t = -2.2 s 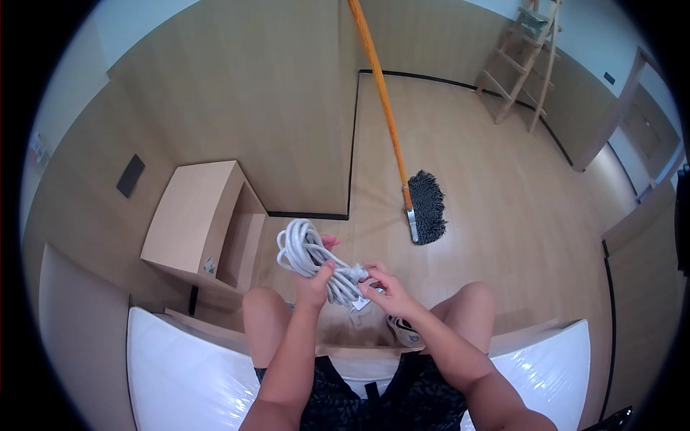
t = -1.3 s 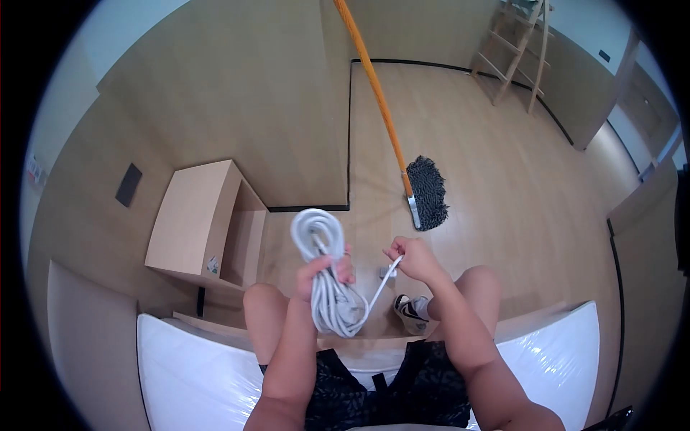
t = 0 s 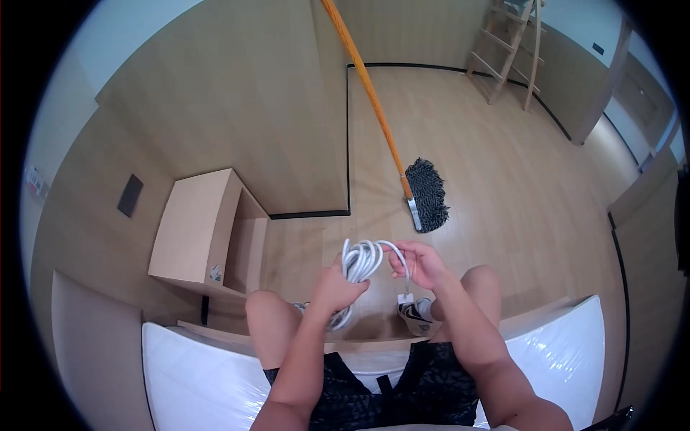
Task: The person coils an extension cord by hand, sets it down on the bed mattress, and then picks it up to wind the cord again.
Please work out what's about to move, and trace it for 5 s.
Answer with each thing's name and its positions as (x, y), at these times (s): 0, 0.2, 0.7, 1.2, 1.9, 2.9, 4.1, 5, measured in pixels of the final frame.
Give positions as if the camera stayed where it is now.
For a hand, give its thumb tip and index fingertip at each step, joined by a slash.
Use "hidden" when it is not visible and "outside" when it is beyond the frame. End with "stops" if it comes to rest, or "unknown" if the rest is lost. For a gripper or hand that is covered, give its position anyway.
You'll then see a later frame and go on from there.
white extension cord with power strip: (354, 278) (358, 279) (362, 282) (359, 279) (354, 264) (335, 265) (303, 259) (322, 264)
left hand: (364, 282)/(349, 263) (369, 279)/(350, 263) (365, 291)/(358, 269) (374, 289)/(352, 270) (371, 267)/(359, 244) (346, 262)/(332, 232) (306, 244)/(294, 245) (302, 245)/(321, 237)
right hand: (402, 243)/(389, 249) (392, 251)/(380, 254) (401, 248)/(397, 250) (385, 253)/(379, 243) (368, 284)/(374, 246) (371, 265)/(369, 265) (354, 306)/(351, 303) (363, 277)/(369, 251)

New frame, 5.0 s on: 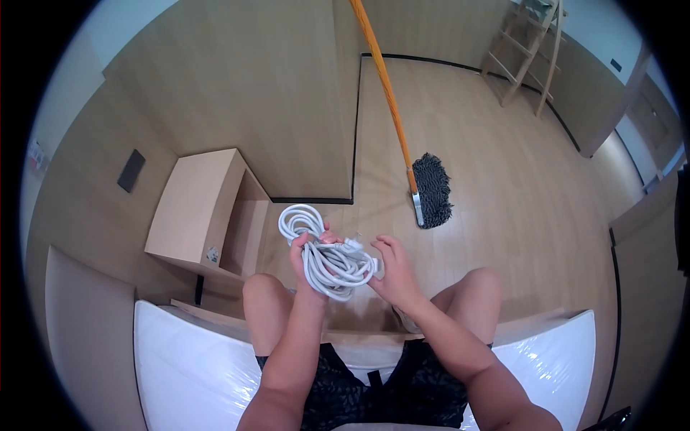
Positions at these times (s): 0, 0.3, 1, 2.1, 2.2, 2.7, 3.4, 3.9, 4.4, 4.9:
white extension cord with power strip: (323, 254) (316, 256) (342, 256) (356, 250) (332, 249) (152, 361) (212, 379) stops
left hand: (304, 233)/(325, 227) (293, 237)/(309, 240) (331, 237)/(346, 237) (372, 255)/(352, 230) (341, 253)/(327, 229) (164, 363)/(137, 355) (147, 403)/(146, 403) (208, 388)/(206, 390) (210, 389)/(207, 390) (210, 392)/(214, 390)
right hand: (365, 271)/(372, 245) (354, 328)/(363, 313) (395, 253)/(388, 224) (401, 263)/(389, 226) (399, 257)/(389, 231) (362, 301)/(361, 273) (374, 306)/(379, 283) (371, 307)/(373, 289) (381, 302)/(383, 286) (379, 303)/(381, 288)

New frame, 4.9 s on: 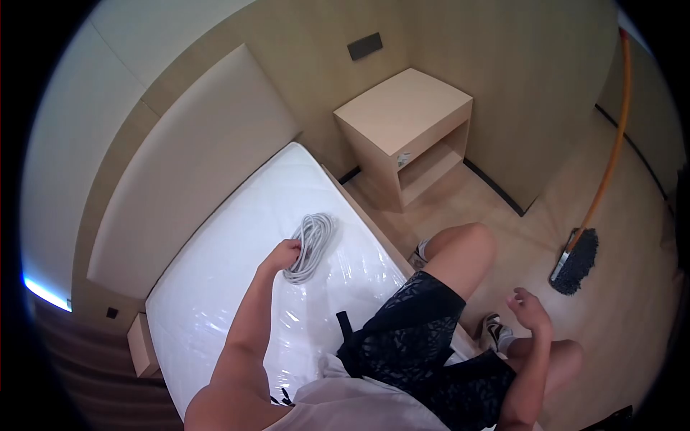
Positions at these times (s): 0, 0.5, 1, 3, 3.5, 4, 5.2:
white extension cord with power strip: (310, 247) (312, 246) (307, 246) hidden (490, 173) (543, 233) (523, 232)

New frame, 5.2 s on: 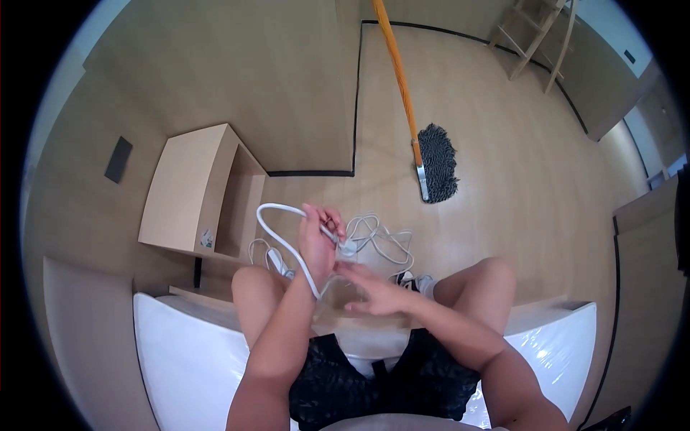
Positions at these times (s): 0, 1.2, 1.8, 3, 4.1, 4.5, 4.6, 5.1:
white extension cord with power strip: (329, 239) (368, 240) (367, 219) (358, 252) (355, 250) (374, 252) (375, 253) (369, 252)
left hand: (308, 204)/(327, 221) (352, 226)/(369, 231) (330, 208)/(338, 218) (359, 227)/(366, 219) (319, 220)/(331, 212) (362, 233)/(378, 234) (367, 236)/(383, 238) (379, 248)/(385, 242)
right hand: (348, 305)/(337, 272) (393, 234)/(385, 248) (455, 197)/(448, 212) (365, 262)/(364, 274) (408, 230)/(410, 235) (395, 222)/(395, 226) (388, 229)/(391, 229) (388, 234)/(394, 226)

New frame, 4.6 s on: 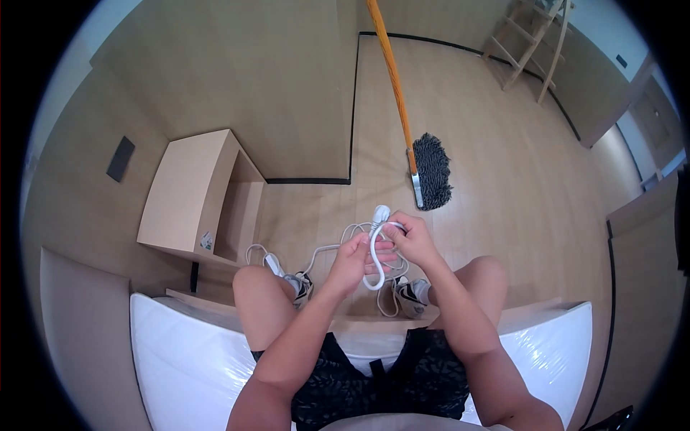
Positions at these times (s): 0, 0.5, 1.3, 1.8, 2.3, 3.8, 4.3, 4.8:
white extension cord with power strip: (373, 250) (367, 248) (335, 236) (317, 235) (327, 238) (377, 246) (399, 258) (393, 259)
left hand: (365, 234)/(380, 236) (377, 244)/(382, 239) (338, 218)/(357, 227) (307, 208)/(324, 213) (302, 208)/(325, 209) (380, 227)/(383, 247) (416, 271)/(409, 267) (406, 266)/(408, 274)
right hand: (385, 228)/(388, 228) (385, 231)/(390, 223) (372, 240)/(366, 243) (414, 402)/(410, 394) (373, 272)/(367, 247) (411, 236)/(415, 233) (415, 233)/(420, 226) (412, 228)/(407, 231)

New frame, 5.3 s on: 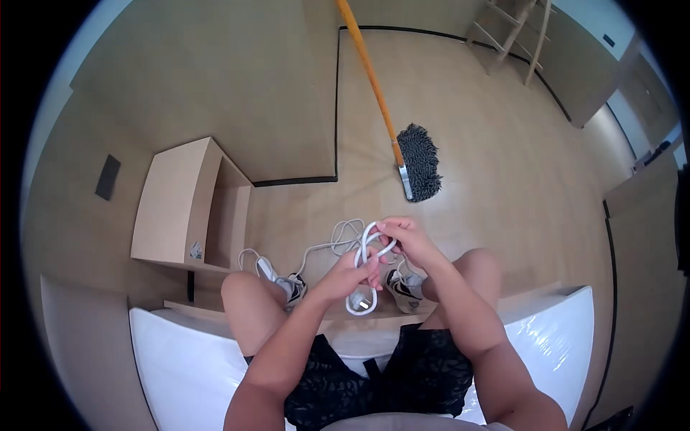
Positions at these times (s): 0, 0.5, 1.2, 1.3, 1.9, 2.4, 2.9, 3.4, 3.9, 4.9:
white extension cord with power strip: (367, 264) (346, 239) (359, 249) (359, 248) (295, 228) (273, 230) (296, 222) (353, 259) (352, 265) (350, 249)
left hand: (377, 257)/(383, 264) (342, 229)/(352, 228) (370, 241)/(376, 231) (368, 237)/(376, 231) (275, 204)/(297, 204) (243, 216)/(258, 218) (302, 205)/(306, 219) (370, 246)/(374, 262) (370, 263)/(374, 268) (364, 245)/(369, 239)
right hand: (381, 223)/(374, 235) (378, 223)/(369, 216) (375, 250)/(371, 231) (379, 245)/(371, 223) (365, 251)/(366, 255) (352, 264)/(355, 262) (349, 271)/(346, 264) (372, 242)/(381, 233) (371, 241)/(374, 223) (369, 238)/(361, 221)

